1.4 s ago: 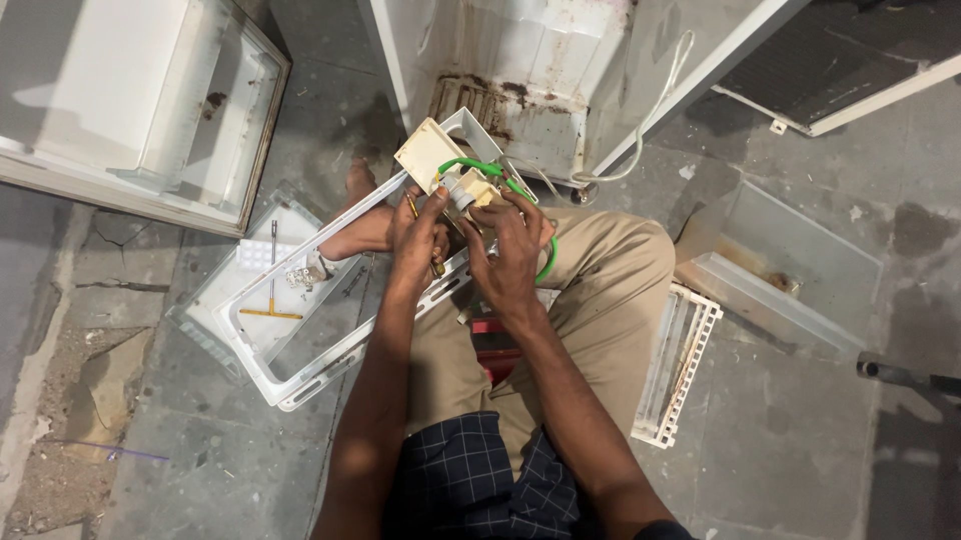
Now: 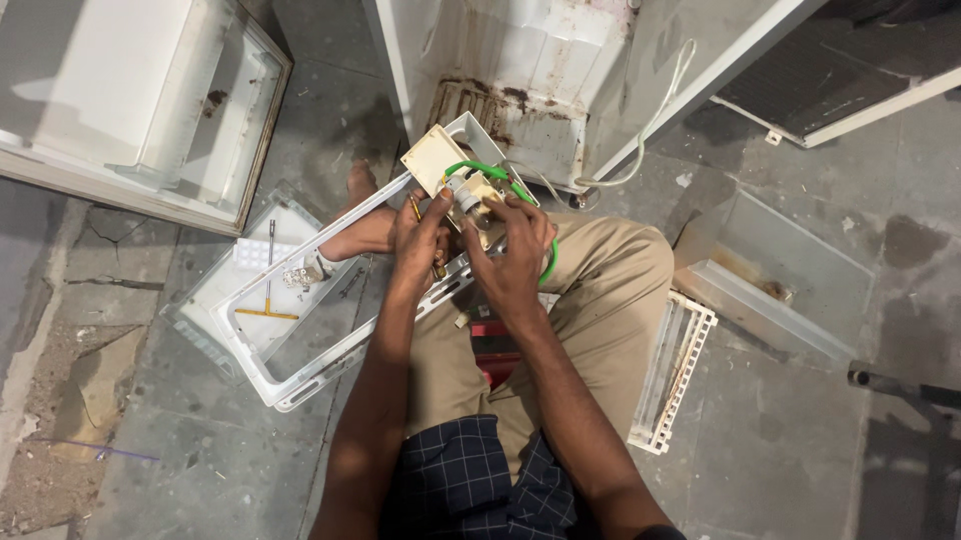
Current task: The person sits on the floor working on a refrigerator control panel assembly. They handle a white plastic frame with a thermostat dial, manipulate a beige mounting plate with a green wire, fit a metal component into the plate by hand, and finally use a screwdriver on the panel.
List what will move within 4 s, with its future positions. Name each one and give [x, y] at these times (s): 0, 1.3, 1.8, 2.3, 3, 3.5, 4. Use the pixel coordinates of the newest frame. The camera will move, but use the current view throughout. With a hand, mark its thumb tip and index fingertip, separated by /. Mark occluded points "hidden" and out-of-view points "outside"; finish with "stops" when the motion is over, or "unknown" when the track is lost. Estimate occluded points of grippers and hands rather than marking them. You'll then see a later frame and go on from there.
right hand: [467, 229]/[487, 203] [468, 224]/[477, 205] [467, 231]/[484, 207] [471, 219]/[485, 200] [468, 225]/[483, 207] [503, 223]/[497, 193] [487, 226]/[491, 201]

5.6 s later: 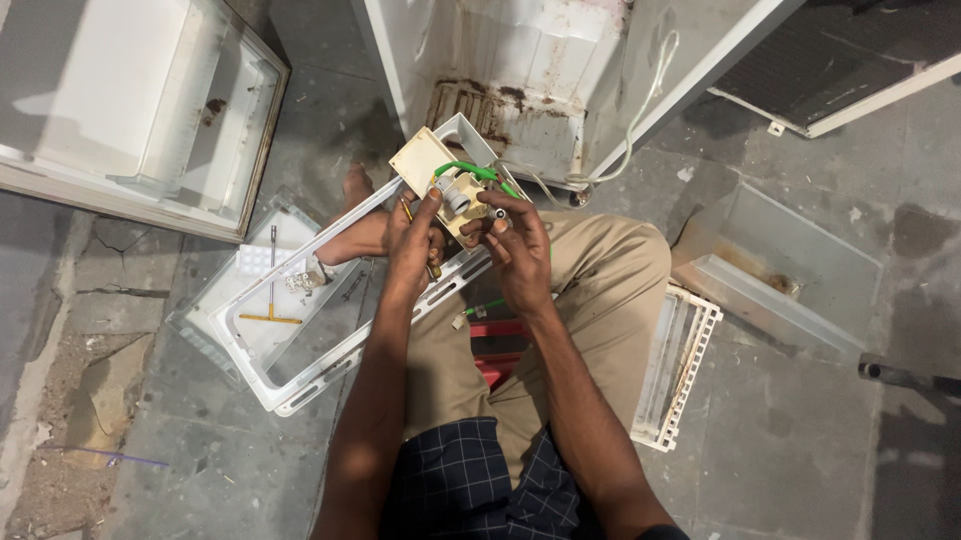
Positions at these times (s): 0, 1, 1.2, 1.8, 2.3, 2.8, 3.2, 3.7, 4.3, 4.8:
white plastic control panel frame: [372, 272] [356, 279] [355, 281] [364, 276] [369, 273] [369, 274] [362, 276] [353, 282] [367, 267] [374, 262]
beige mounting plate with green wire: [441, 181] [442, 193] [449, 192] [459, 193] [455, 206] [462, 218] [451, 199] [451, 193] [466, 187] [461, 182]
small bulb-like part with metal base: [500, 216] [494, 224] [492, 222] [489, 229] [502, 223] [512, 219] [517, 206] [514, 203] [491, 227] [481, 213]
yellow-handled screwdriver: [420, 239] [424, 264] [429, 264] [439, 273] [416, 247] [416, 245] [418, 246] [420, 242] [428, 227] [427, 227]
left hand: [434, 187]/[430, 181] [390, 171]/[431, 193] [398, 166]/[448, 192] [409, 182]/[441, 177] [417, 193]/[423, 215] [423, 205]/[430, 206] [405, 178]/[425, 190] [412, 176]/[430, 192] [453, 195]/[450, 183] [452, 199]/[450, 181]
right hand: [499, 221]/[492, 198] [486, 231]/[501, 209] [486, 231]/[502, 209] [481, 236]/[499, 216] [497, 231]/[506, 212] [511, 224]/[515, 207] [517, 211]/[517, 197] [512, 212]/[519, 197] [490, 235]/[506, 219] [483, 229]/[488, 209]

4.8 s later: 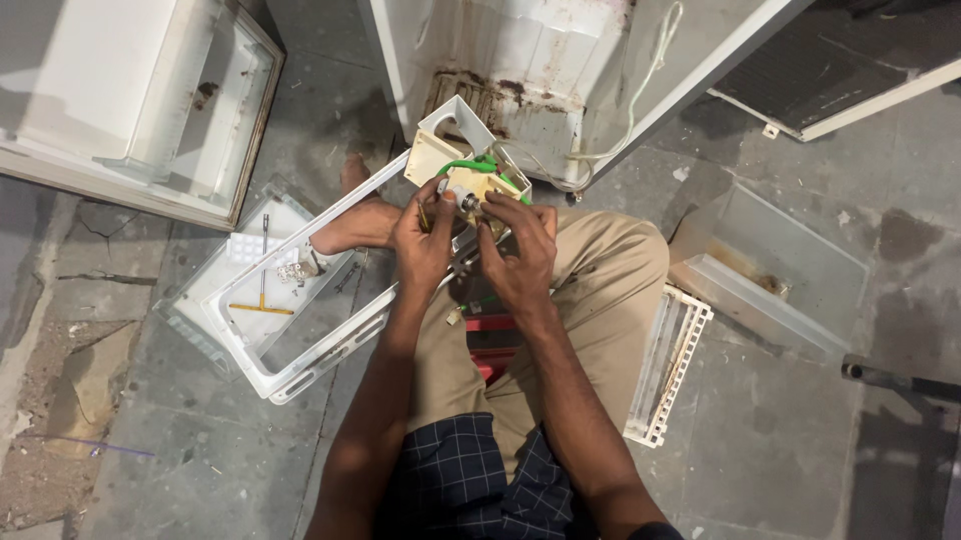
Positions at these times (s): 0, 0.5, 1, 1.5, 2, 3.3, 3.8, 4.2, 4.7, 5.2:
beige mounting plate with green wire: [461, 177] [454, 181] [456, 189] [459, 188] [457, 184] [457, 181] [455, 181] [449, 181] [450, 193] [438, 209]
yellow-handled screwdriver: [425, 222] [422, 225] [426, 228] [436, 238] [435, 233] [436, 231] [437, 232] [434, 233] [417, 241] [444, 259]
left hand: [451, 195]/[448, 177] [460, 205]/[442, 172] [464, 206]/[444, 174] [470, 232]/[444, 178] [472, 216]/[443, 173] [476, 213]/[447, 171] [470, 214]/[446, 171] [472, 214]/[446, 173] [454, 209]/[382, 183] [458, 214]/[459, 210]
right hand: [482, 225]/[488, 205] [478, 225]/[493, 203] [475, 231]/[486, 191] [483, 226]/[503, 206] [484, 217]/[509, 187] [484, 226]/[507, 198] [482, 220]/[501, 196] [482, 218]/[503, 195] [499, 207]/[505, 193] [505, 202]/[499, 202]

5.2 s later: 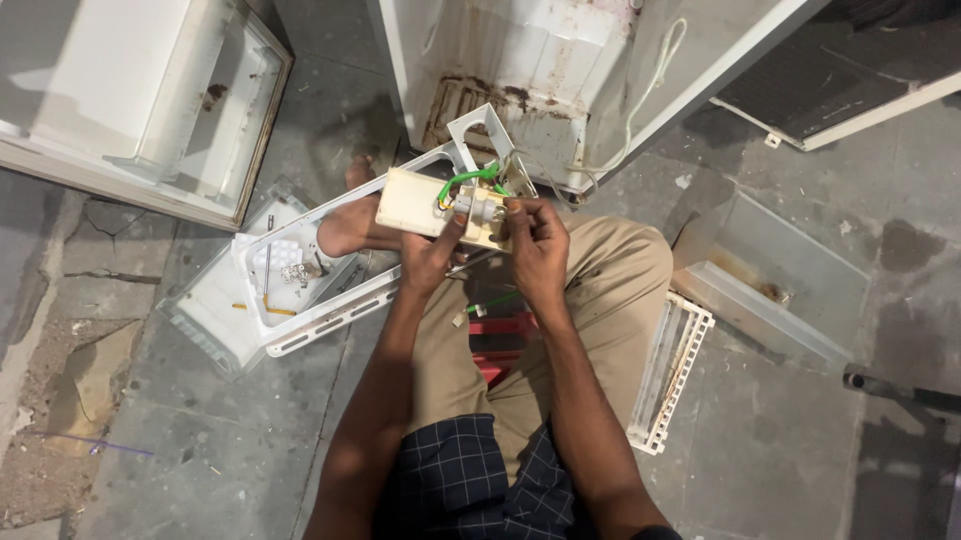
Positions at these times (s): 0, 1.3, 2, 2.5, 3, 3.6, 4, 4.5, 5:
beige mounting plate with green wire: [443, 208] [436, 184] [436, 185] [434, 182] stops
small bulb-like part with metal base: [500, 212] [481, 216] [478, 218] [474, 211] stops
yellow-handled screwdriver: [447, 260] [431, 265] [433, 269] stops
left hand: [463, 214]/[464, 210] [436, 198]/[435, 202] [431, 195]/[433, 195] [458, 214]/[442, 197] stops
right hand: [510, 203]/[504, 202] [472, 227]/[485, 205] [467, 230]/[488, 208] [471, 224]/[487, 207] [472, 221]/[488, 208] stops

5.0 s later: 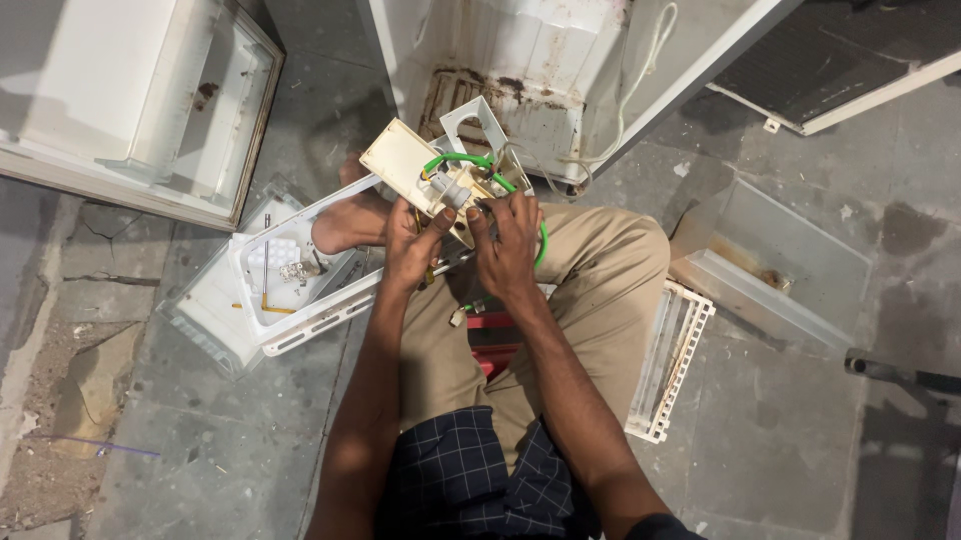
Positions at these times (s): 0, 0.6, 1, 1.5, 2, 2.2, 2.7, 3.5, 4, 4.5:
white plastic control panel frame: [381, 239] [380, 239] [381, 239] [384, 234] [385, 231] [379, 234] [379, 234] [361, 232] [376, 235] [373, 236]
beige mounting plate with green wire: [423, 175] [426, 175] [429, 174] [434, 174] [420, 175] [419, 172] [404, 166] [417, 157] stops
yellow-handled screwdriver: [429, 272] [431, 271] [433, 270] [423, 228] [421, 248] [416, 244] [408, 243] [353, 235] [369, 252] [408, 261]
left hand: [452, 210]/[438, 195] [456, 211]/[437, 190] [461, 213]/[443, 187] [450, 205]/[439, 181] [429, 199]/[422, 179] [414, 188]/[404, 174] [396, 180]/[380, 177] [326, 205]/[320, 207] [297, 224]/[324, 195] [343, 202]/[364, 206]
right hand: [469, 213]/[480, 201] [477, 212]/[481, 210] [483, 210]/[484, 213] [522, 212]/[509, 242] [586, 203]/[540, 232] [582, 197]/[541, 221] [529, 198]/[529, 220] [507, 197]/[499, 209] [462, 217]/[463, 218] [403, 275]/[408, 236]

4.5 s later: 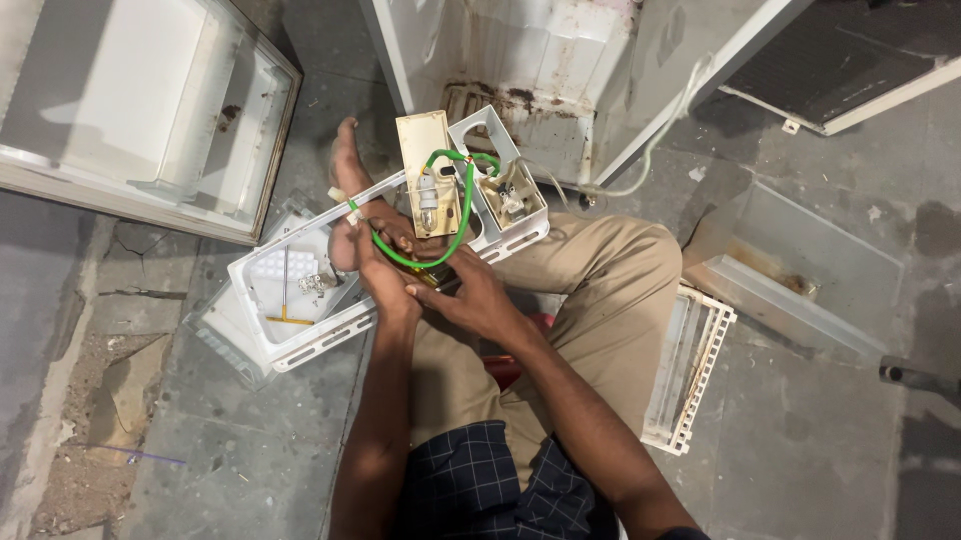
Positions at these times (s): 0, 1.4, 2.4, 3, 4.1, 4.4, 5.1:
white plastic control panel frame: [389, 251] [368, 260] [385, 258] [375, 261] [354, 263] [355, 261] [386, 255]
beige mounting plate with green wire: [429, 174] [430, 176] [373, 169] [376, 200] [397, 214] [398, 213] [387, 213]
yellow-handled screwdriver: [422, 274] [550, 217] [538, 217] [549, 229] [503, 234] [513, 230] [541, 226]
left hand: [359, 220]/[380, 222] [474, 232]/[447, 187] [498, 244]/[470, 198] [496, 250]/[486, 220] [489, 259]/[490, 231] [482, 261]/[490, 231] [491, 260]/[485, 221]
right hand: [417, 289]/[422, 251] [542, 198]/[544, 200] [535, 207]/[516, 208] [544, 205]/[526, 216] [499, 235]/[513, 221] [508, 228]/[524, 231] [540, 226]/[536, 230]

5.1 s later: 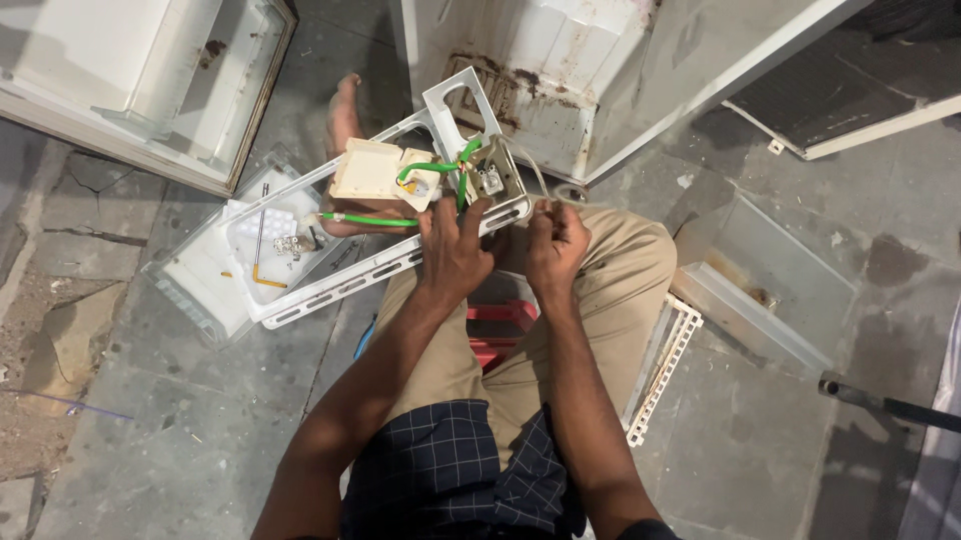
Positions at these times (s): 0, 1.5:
beige mounting plate with green wire: [384, 174] [382, 150]
yellow-handled screwdriver: [542, 210] [508, 198]
left hand: [485, 238]/[486, 197] [403, 189]/[395, 178]
right hand: [541, 209]/[536, 213] [503, 206]/[511, 197]

